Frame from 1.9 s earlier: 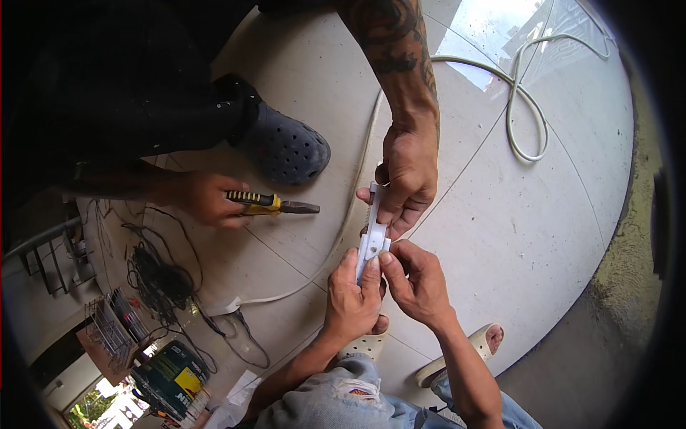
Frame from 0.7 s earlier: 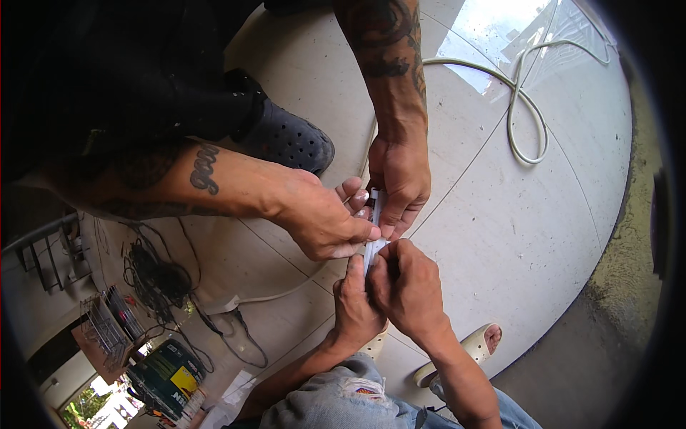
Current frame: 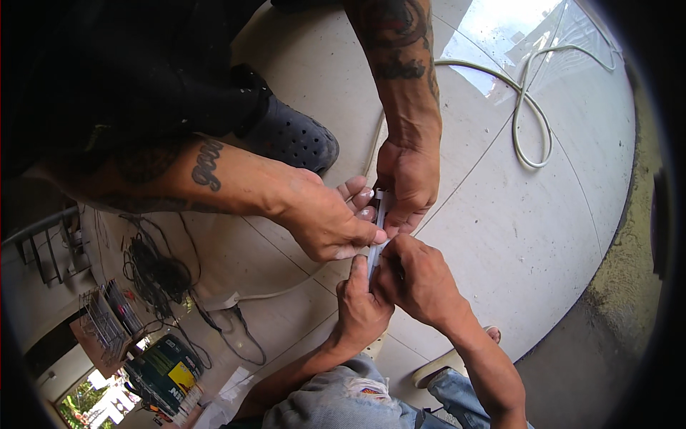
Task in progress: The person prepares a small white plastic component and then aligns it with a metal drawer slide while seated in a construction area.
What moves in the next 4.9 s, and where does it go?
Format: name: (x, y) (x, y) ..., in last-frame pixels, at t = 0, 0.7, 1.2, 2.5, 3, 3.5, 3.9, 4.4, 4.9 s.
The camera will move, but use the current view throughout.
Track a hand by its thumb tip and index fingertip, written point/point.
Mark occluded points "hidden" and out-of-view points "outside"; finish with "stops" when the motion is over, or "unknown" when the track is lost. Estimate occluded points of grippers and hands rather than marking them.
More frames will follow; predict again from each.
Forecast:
yellow and black pliers: (274, 197) (274, 197) (284, 200) (449, 270) (437, 273) (431, 265) stops
small white plastic component: (374, 255) (392, 236) (390, 229) (389, 242) (387, 242) (384, 243) (384, 243) (377, 246) (379, 247)
left hand: (399, 280)/(376, 248) (397, 250)/(379, 241) (394, 237)/(389, 229) (394, 251)/(386, 248) (393, 253)/(383, 248) (391, 253)/(382, 252) (391, 255)/(382, 251) (384, 256)/(377, 255) (389, 259)/(379, 260)
right hand: (382, 272)/(392, 255) (255, 261)/(259, 235) (251, 201)/(273, 191) (481, 330)/(489, 318) (465, 332)/(463, 312) (454, 316)/(461, 295) (460, 317)/(463, 293) (461, 315)/(467, 298) (478, 299)/(492, 293)

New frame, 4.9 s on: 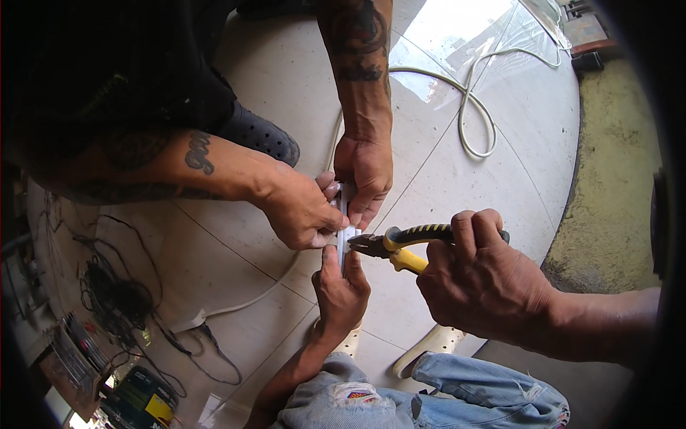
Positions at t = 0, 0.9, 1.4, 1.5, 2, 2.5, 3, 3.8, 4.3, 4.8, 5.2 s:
right hand: (452, 269)/(465, 261) (451, 296)/(440, 277) (445, 284)/(433, 269) (445, 278)/(435, 264) (437, 270)/(411, 233) (443, 254)/(432, 218) (448, 253)/(432, 219) (435, 247)/(436, 224) (439, 263)/(422, 223) (443, 271)/(436, 234) (439, 251)/(435, 223)

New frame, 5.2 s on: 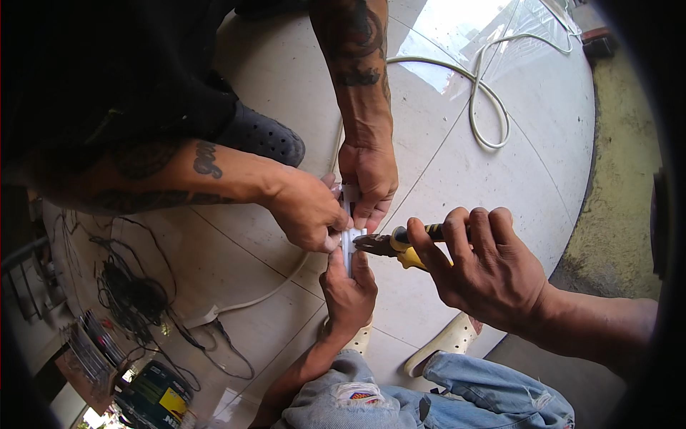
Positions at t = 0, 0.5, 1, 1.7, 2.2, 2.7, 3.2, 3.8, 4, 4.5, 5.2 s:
yellow and black pliers: (403, 247) (405, 265) (398, 274) (418, 291) (416, 287) (413, 276) (407, 269) (407, 261) (408, 263) (406, 270) (413, 266)
small white plastic component: (352, 242) (353, 243) (347, 246) (337, 253) (333, 253) (326, 255) (326, 255) (323, 256) stops
left hand: (366, 251)/(356, 253) (363, 251)/(355, 249) (360, 253)/(346, 245) (354, 262)/(335, 248) (347, 257)/(334, 252) (340, 267)/(315, 247) (341, 267)/(317, 246) (338, 270)/(314, 251) (337, 272)/(312, 249) (328, 275)/(305, 259) (334, 269)/(317, 252)
right hand: (444, 250)/(438, 219) (447, 290)/(443, 246) (425, 312)/(434, 266) (446, 344)/(443, 321) (440, 339)/(444, 328) (454, 291)/(409, 300) (443, 282)/(406, 295) (445, 270)/(427, 290) (437, 284)/(407, 299) (421, 324)/(409, 332) (423, 286)/(410, 315)

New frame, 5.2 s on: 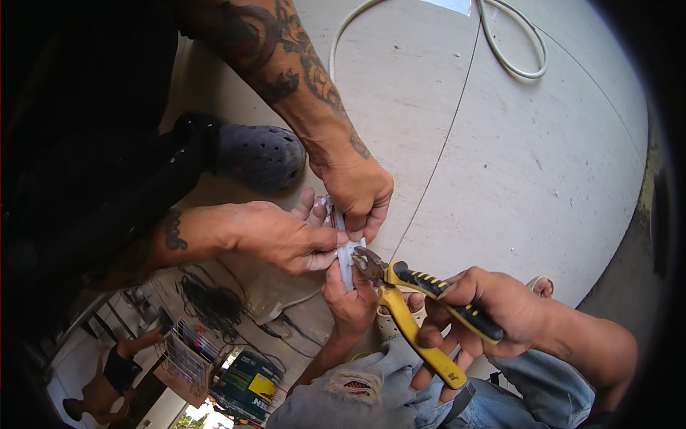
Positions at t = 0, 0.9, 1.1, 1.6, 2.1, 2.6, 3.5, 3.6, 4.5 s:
yellow and black pliers: (405, 294) (476, 283) (485, 238) (468, 221) (467, 238) stops
small white plastic component: (349, 257) (359, 250) (341, 256) (345, 255) (343, 255) (345, 251) (345, 251) (343, 251) (341, 246)
left hand: (364, 266)/(348, 248) (368, 257)/(362, 247) (350, 264)/(351, 259) (354, 263)/(355, 256) (350, 260)/(359, 254) (351, 255)/(360, 250) (342, 254)/(356, 248) (340, 253)/(355, 250) (343, 252)/(348, 253)
right hand: (440, 299)/(425, 331) (504, 326)/(514, 336) (495, 286)/(504, 276) (480, 265)/(484, 257) (395, 269)/(398, 269) (358, 254)/(354, 260) (352, 266)/(351, 257) (352, 266)/(355, 258) (351, 258)/(362, 262)

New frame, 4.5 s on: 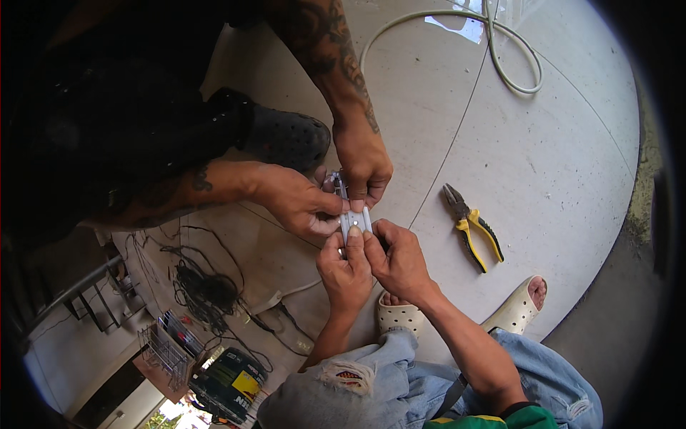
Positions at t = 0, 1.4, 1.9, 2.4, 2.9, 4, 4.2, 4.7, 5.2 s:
small white plastic component: (355, 225) (361, 227) (365, 223) (370, 225) (369, 225) (374, 218) (372, 221) (375, 226) (378, 231)
left hand: (357, 229)/(360, 235) (351, 236)/(367, 242) (356, 238)/(370, 247) (377, 247)/(376, 254) (381, 252)/(377, 257) (363, 215)/(376, 216) (358, 218)/(375, 228) (363, 219)/(374, 231) (366, 222)/(376, 233)
right hand: (365, 235)/(373, 243) (364, 236)/(371, 244) (368, 228)/(374, 246) (371, 226)/(377, 233) (367, 223)/(378, 236) (375, 222)/(389, 239) (375, 228)/(384, 245) (382, 235)/(391, 241) (384, 239)/(391, 241)

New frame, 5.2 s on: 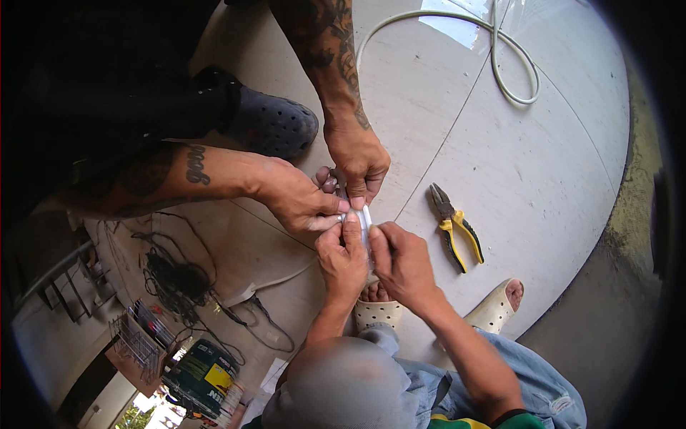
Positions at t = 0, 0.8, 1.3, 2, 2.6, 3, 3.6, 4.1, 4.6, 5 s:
yellow and black pliers: hidden (442, 251) (417, 239) stops
small white plastic component: (363, 226) (365, 228) (366, 227) (364, 232) (362, 241) (361, 241) (359, 244) stops
left hand: (352, 215)/(360, 227) (355, 213)/(357, 215) (357, 213)/(361, 226) (353, 216)/(356, 232) (349, 222)/(356, 229) (346, 222)/(353, 234) (342, 227)/(350, 234) (343, 229)/(348, 234) (343, 229)/(348, 236) (342, 229)/(346, 240)
right hand: (370, 234)/(376, 237) (463, 270)/(438, 258) (456, 262)/(467, 248) (463, 263)/(462, 250) (466, 262)/(448, 246) (467, 259)/(448, 247) (465, 255)/(450, 244) (466, 255)/(457, 245) stops

